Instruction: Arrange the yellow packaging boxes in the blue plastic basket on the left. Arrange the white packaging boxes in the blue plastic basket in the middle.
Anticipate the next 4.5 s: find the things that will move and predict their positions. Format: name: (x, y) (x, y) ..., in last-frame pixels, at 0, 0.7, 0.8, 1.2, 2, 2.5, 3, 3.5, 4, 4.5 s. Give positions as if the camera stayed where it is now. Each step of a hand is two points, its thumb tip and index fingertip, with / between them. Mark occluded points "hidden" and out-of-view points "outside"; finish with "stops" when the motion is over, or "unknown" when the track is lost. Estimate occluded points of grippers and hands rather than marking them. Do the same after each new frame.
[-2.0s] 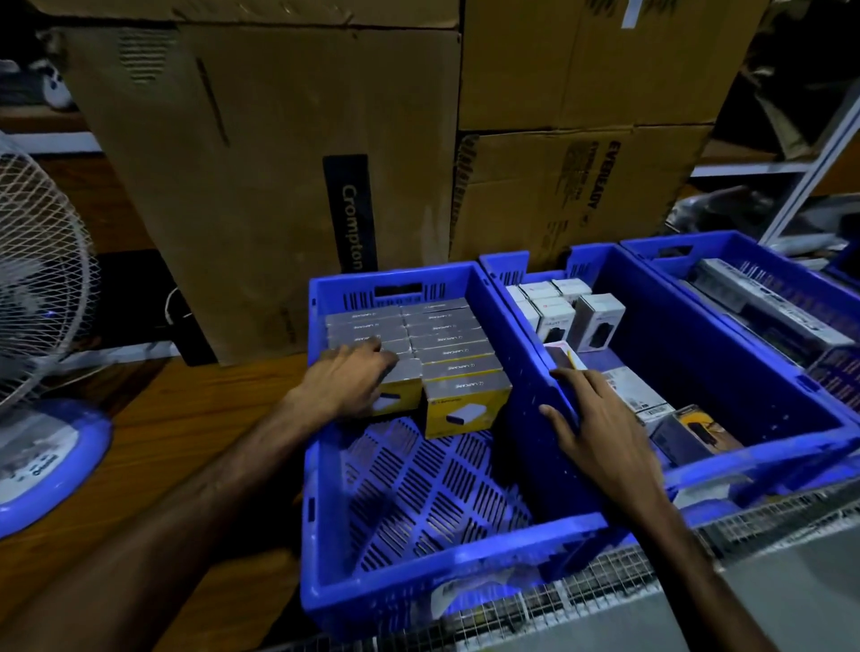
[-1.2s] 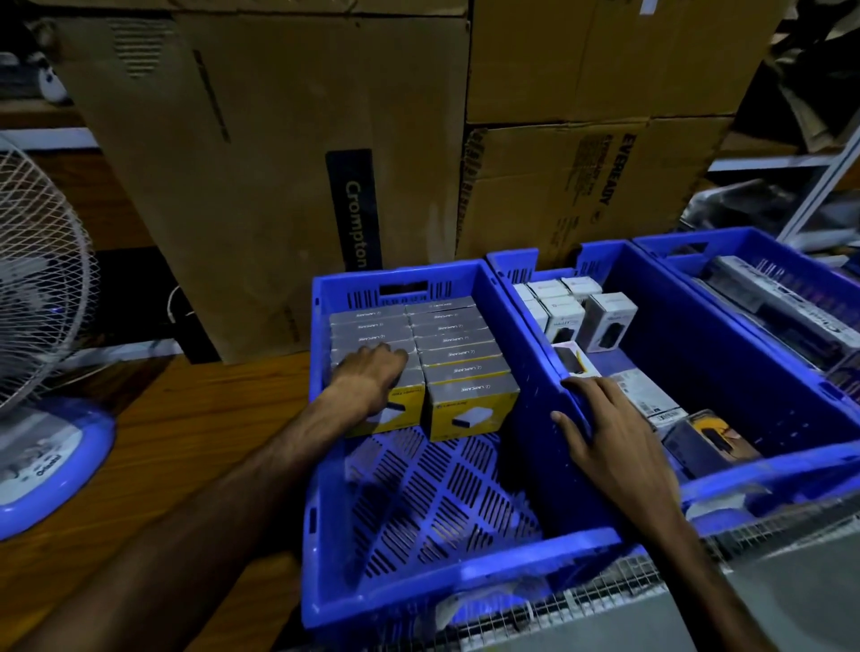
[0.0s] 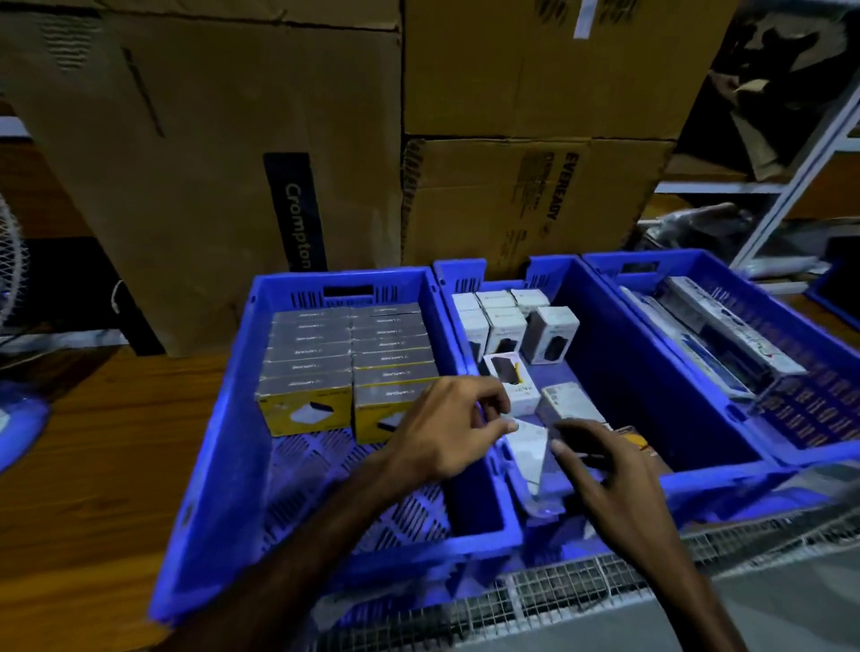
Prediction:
small white Halley box: (550, 335) (580, 334) (573, 330) (560, 328) (554, 319) (594, 294) stops
small white Halley box: (511, 380) (511, 380) (511, 380) (511, 380) (511, 380) (518, 381) (538, 368) (600, 331) (578, 296) (514, 325)
left hand: (516, 423)/(500, 414) (539, 370)/(533, 372) (540, 371)/(531, 373) (537, 376)/(524, 375) (541, 369)/(527, 370) (521, 346)/(522, 349) (508, 342)/(513, 340) (567, 387)/(539, 326) (557, 361)/(514, 329) (466, 363)/(470, 324)
right hand: (555, 444)/(554, 430) (571, 360)/(571, 336) (566, 341)/(572, 323) (537, 355)/(549, 347) (544, 351)/(539, 332) (517, 365)/(533, 360) (519, 360)/(537, 331) (611, 352)/(585, 299) (563, 313)/(553, 299) (502, 349)/(497, 310)

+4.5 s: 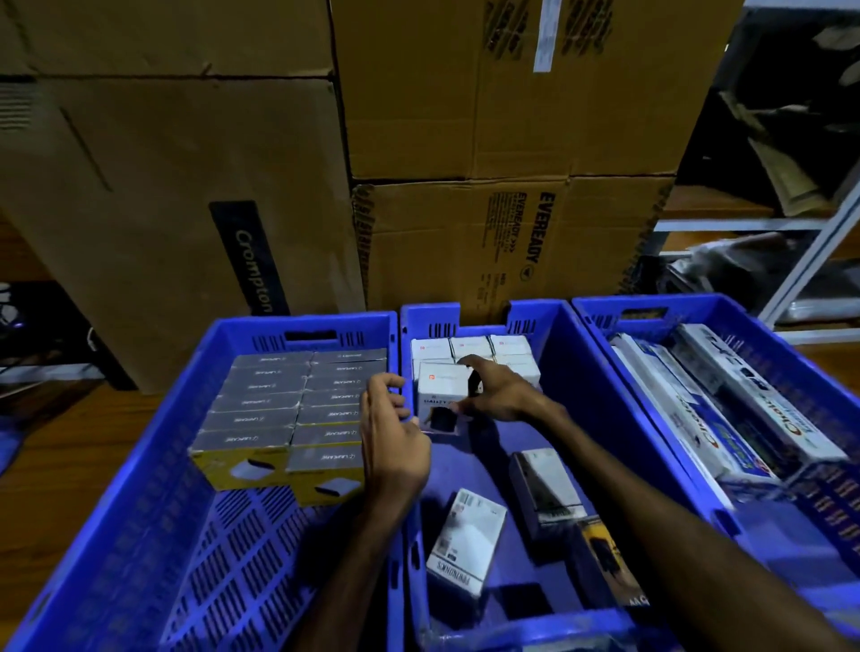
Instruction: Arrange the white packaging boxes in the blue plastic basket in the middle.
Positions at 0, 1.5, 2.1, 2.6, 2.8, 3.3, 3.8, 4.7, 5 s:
small white Halley box: (466, 542) (465, 540) (489, 419) (494, 406) (488, 409) (498, 425) (499, 399) (485, 410) (486, 410)
left hand: (402, 431)/(405, 389) (411, 428)/(421, 392) (458, 401)/(455, 383) (473, 419)/(451, 371) (474, 416)/(443, 372) (483, 447)/(474, 383) (467, 429)/(458, 381) (471, 426)/(466, 409) (473, 431)/(471, 416)
right hand: (456, 412)/(460, 364) (508, 513)/(457, 471) (517, 452)/(492, 397) (522, 404)/(480, 435) (517, 404)/(480, 421) (509, 437)/(504, 389) (512, 411)/(511, 372) (497, 424)/(504, 384) (502, 433)/(509, 383)

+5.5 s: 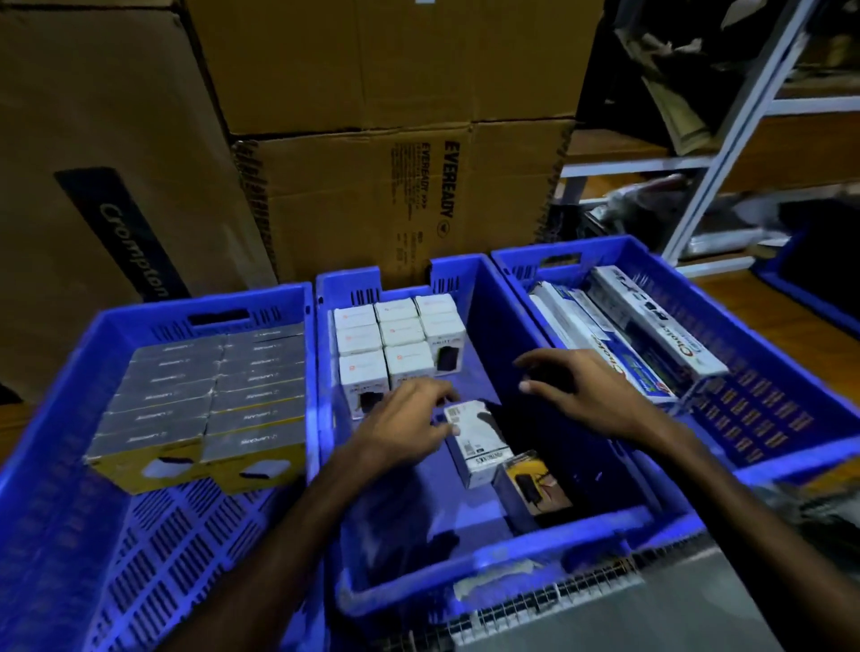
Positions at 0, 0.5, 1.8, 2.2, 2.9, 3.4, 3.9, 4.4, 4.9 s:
small white Halley box: (477, 441) (492, 439) (480, 364) (471, 366) (451, 364) stops
small white Halley box: (532, 491) (532, 491) (532, 491) (532, 491) (532, 491) (532, 491) (539, 491) (510, 382) (512, 364)
left hand: (455, 427)/(454, 397) (488, 466)/(484, 394) (447, 308)/(485, 353) (409, 300)/(424, 333) (402, 312)/(412, 336) (467, 382)/(456, 392) (504, 498)/(526, 466) (478, 422)/(465, 384) (479, 400)/(481, 371)
right hand: (524, 386)/(518, 369) (551, 393)/(544, 387) (490, 368)/(483, 322) (491, 372)/(487, 333) (477, 366)/(471, 344) (506, 370)/(497, 353) (574, 400)/(563, 394) (562, 394)/(556, 365) (516, 367)/(529, 343)

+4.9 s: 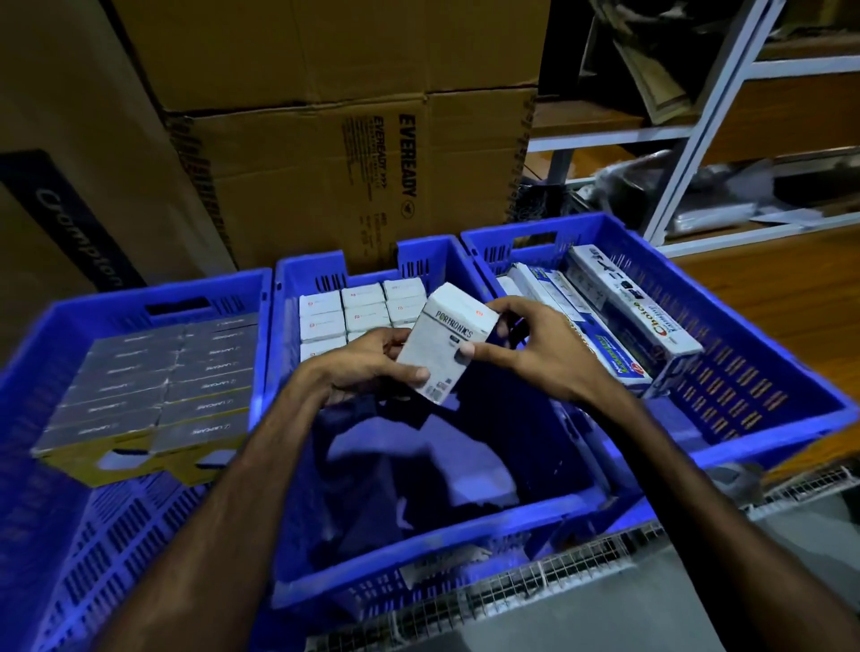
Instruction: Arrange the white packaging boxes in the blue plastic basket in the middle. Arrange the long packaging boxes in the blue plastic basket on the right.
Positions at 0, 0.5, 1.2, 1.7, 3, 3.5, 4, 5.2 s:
small white Halley box: (445, 343) (412, 305) (394, 357) (329, 400) (331, 399) stops
left hand: (430, 384)/(438, 355) (402, 301)/(439, 325) (297, 265)/(307, 288) (277, 277)/(290, 297) (288, 281)/(301, 298) (302, 282)/(310, 309) (312, 281)/(315, 313) (624, 360)/(631, 368)
right hand: (462, 348)/(479, 323) (443, 322)/(454, 244) (408, 347)/(425, 317) (338, 411)/(352, 367) (361, 428)/(387, 424) (430, 392)/(451, 362) (437, 381)/(447, 373) (622, 395)/(607, 333)

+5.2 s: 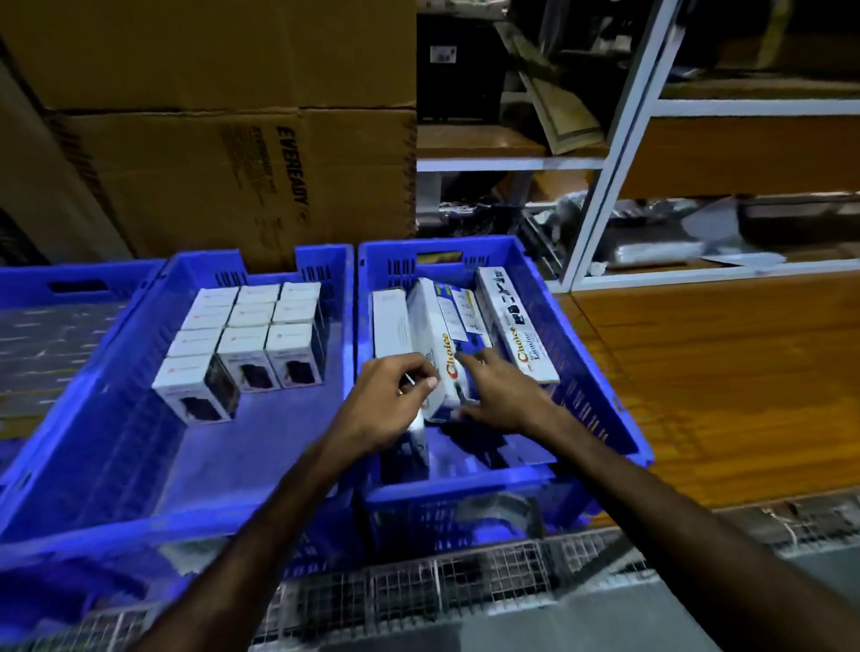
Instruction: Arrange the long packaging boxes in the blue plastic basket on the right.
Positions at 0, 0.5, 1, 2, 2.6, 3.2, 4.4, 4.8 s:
long white and blue Choice box: (451, 344) (453, 338) (446, 329) (464, 322) (472, 322) (476, 323) (465, 321) (457, 315)
left hand: (432, 379)/(435, 387) (418, 362)/(418, 371) (425, 363)/(419, 378) (413, 344)/(421, 349) (410, 365)/(426, 368) (403, 356)/(420, 361) (420, 332)/(424, 333) (493, 332)/(444, 322)
right hand: (455, 415)/(460, 353) (436, 430)/(451, 352) (431, 393)/(447, 352) (456, 395)/(477, 368) (456, 353)/(456, 339) (446, 363)/(447, 330) (455, 379)/(492, 341) (447, 380)/(491, 342)

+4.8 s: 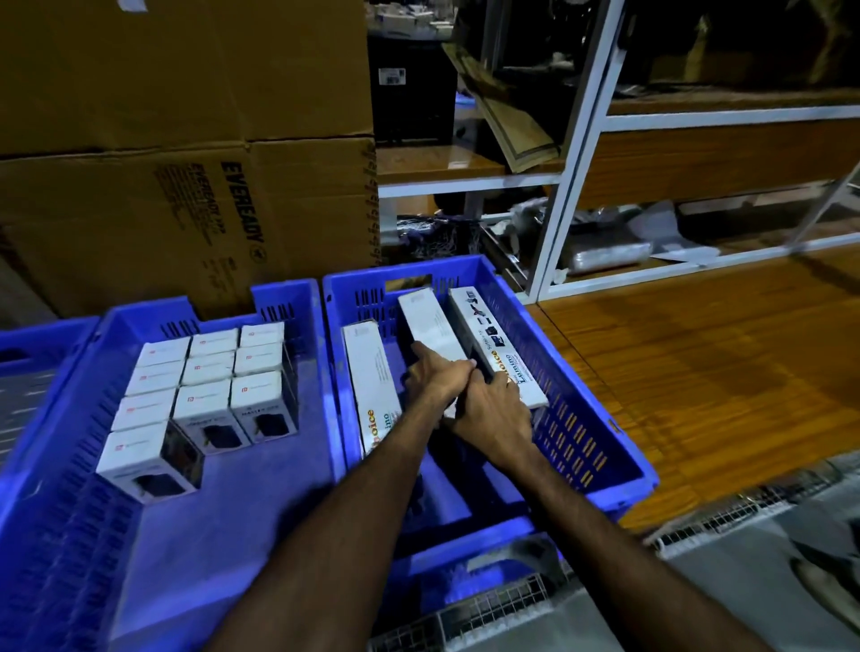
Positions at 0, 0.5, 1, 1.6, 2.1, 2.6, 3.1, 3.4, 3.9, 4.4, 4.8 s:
long white and blue Choice box: (437, 345) (427, 327) (445, 301) (443, 349) (474, 357) (473, 359) (492, 365) (468, 356) stops
long white and blue Choice box: (375, 398) (375, 398) (375, 398) (375, 398) (375, 398) (375, 398) (375, 398) (375, 398) (377, 400) (396, 389) (432, 336)
left hand: (476, 360)/(424, 353) (428, 318)/(403, 322) (409, 363)/(425, 357) (453, 340)/(466, 347) (477, 371)/(458, 360) (468, 359)/(439, 358) (458, 332)/(457, 347) (400, 392)/(408, 370) (371, 385)/(378, 374) (343, 393)/(374, 354) (352, 352)/(345, 330)
right hand: (437, 418)/(476, 371) (475, 363)/(473, 351) (444, 371)/(508, 313) (490, 394)/(528, 334) (574, 403)/(576, 373) (573, 402)/(575, 370) (561, 391)/(572, 363) (511, 404)/(514, 386) (367, 469)/(402, 405) (388, 454)/(414, 400) (475, 356)/(480, 345)

